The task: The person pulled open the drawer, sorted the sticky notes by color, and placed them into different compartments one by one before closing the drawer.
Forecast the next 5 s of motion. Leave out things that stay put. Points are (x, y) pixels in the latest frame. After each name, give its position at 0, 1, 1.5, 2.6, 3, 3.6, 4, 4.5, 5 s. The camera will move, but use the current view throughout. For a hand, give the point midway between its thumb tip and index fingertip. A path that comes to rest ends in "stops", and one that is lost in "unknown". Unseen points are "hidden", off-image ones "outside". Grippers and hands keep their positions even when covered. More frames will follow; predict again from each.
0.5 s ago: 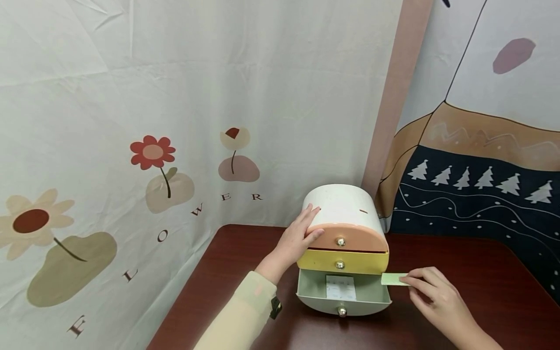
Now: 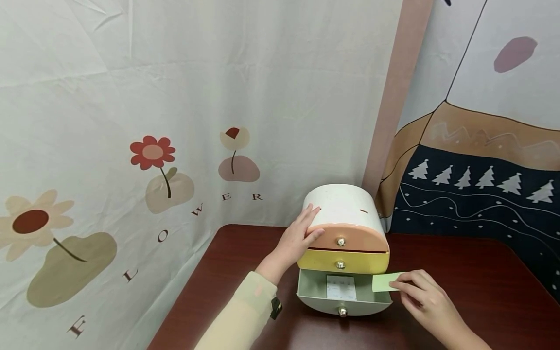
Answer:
light green sticky note pad: (387, 282) (364, 285) (357, 284) (352, 287) (354, 287) (346, 289) stops
right hand: (389, 290) (365, 289) (358, 288) (353, 289) (352, 289) (353, 289) (347, 301) (338, 329) (339, 324)

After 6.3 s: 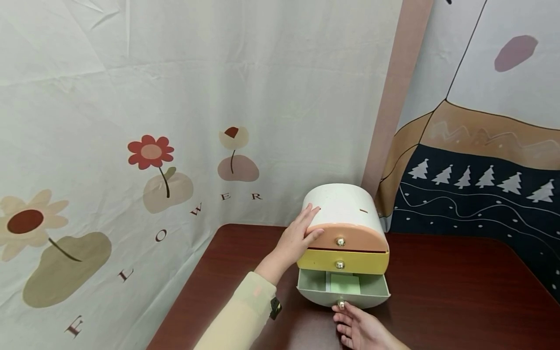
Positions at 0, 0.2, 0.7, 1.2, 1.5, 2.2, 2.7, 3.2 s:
pale green drawer with metal knob: (343, 292) (342, 289) (342, 286) (341, 282) stops
right hand: (331, 307) (330, 303) (330, 296) (329, 290) stops

